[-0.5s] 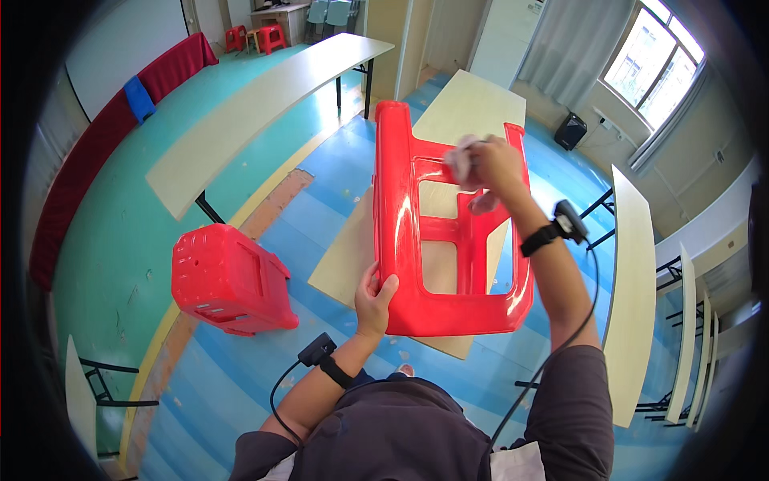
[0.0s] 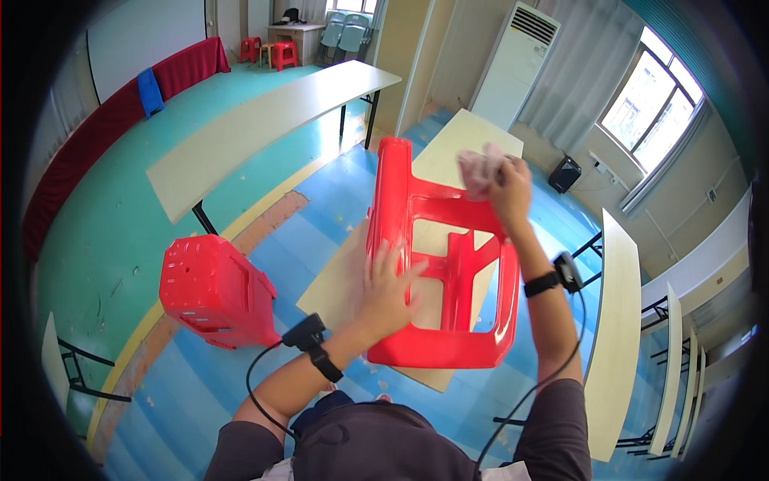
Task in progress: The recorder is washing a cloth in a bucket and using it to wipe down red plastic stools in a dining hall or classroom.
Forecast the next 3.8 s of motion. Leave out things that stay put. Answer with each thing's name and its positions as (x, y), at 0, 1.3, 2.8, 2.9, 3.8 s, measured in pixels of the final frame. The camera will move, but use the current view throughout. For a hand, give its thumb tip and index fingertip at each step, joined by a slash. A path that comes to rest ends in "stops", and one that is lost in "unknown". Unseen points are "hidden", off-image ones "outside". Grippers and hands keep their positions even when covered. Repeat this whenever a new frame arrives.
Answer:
pinkish-grey cloth: (479, 172) (552, 241) (419, 333) (434, 335) (485, 338)
left hand: (413, 297)/(417, 264) (410, 291)/(424, 277) (409, 280)/(417, 280) (408, 280)/(416, 280) (395, 279)/(400, 277)
right hand: (491, 176)/(493, 168) (555, 236)/(552, 229) (419, 349)/(422, 330) (444, 346)/(447, 327) (472, 346)/(491, 337)

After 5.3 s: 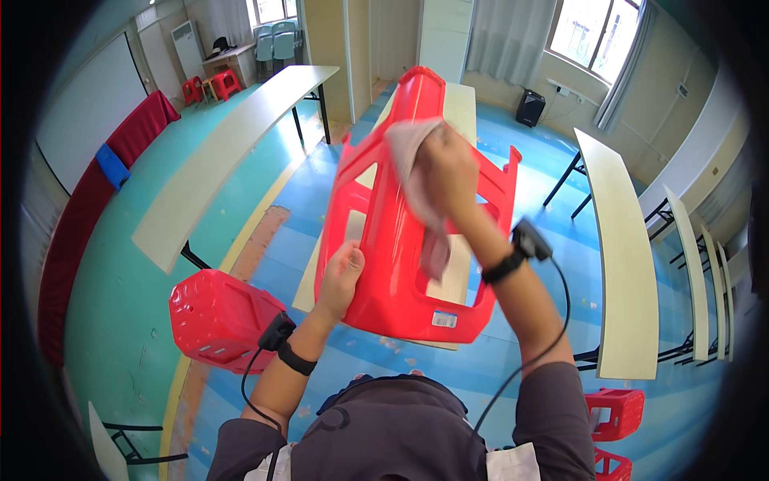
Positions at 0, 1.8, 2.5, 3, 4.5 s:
red plastic stool: (415, 226) (420, 238) (406, 234) (410, 233) (428, 234)
pinkish-grey cloth: (416, 180) (379, 196) (403, 178) (409, 162) (422, 221)
left hand: (357, 252)/(368, 249) (406, 288)/(366, 250) (404, 284)/(367, 251) (403, 286)/(375, 258) (389, 277)/(368, 254)
right hand: (418, 168)/(421, 153) (374, 242)/(369, 211) (385, 149)/(382, 148) (393, 134)/(391, 130) (397, 183)/(389, 178)

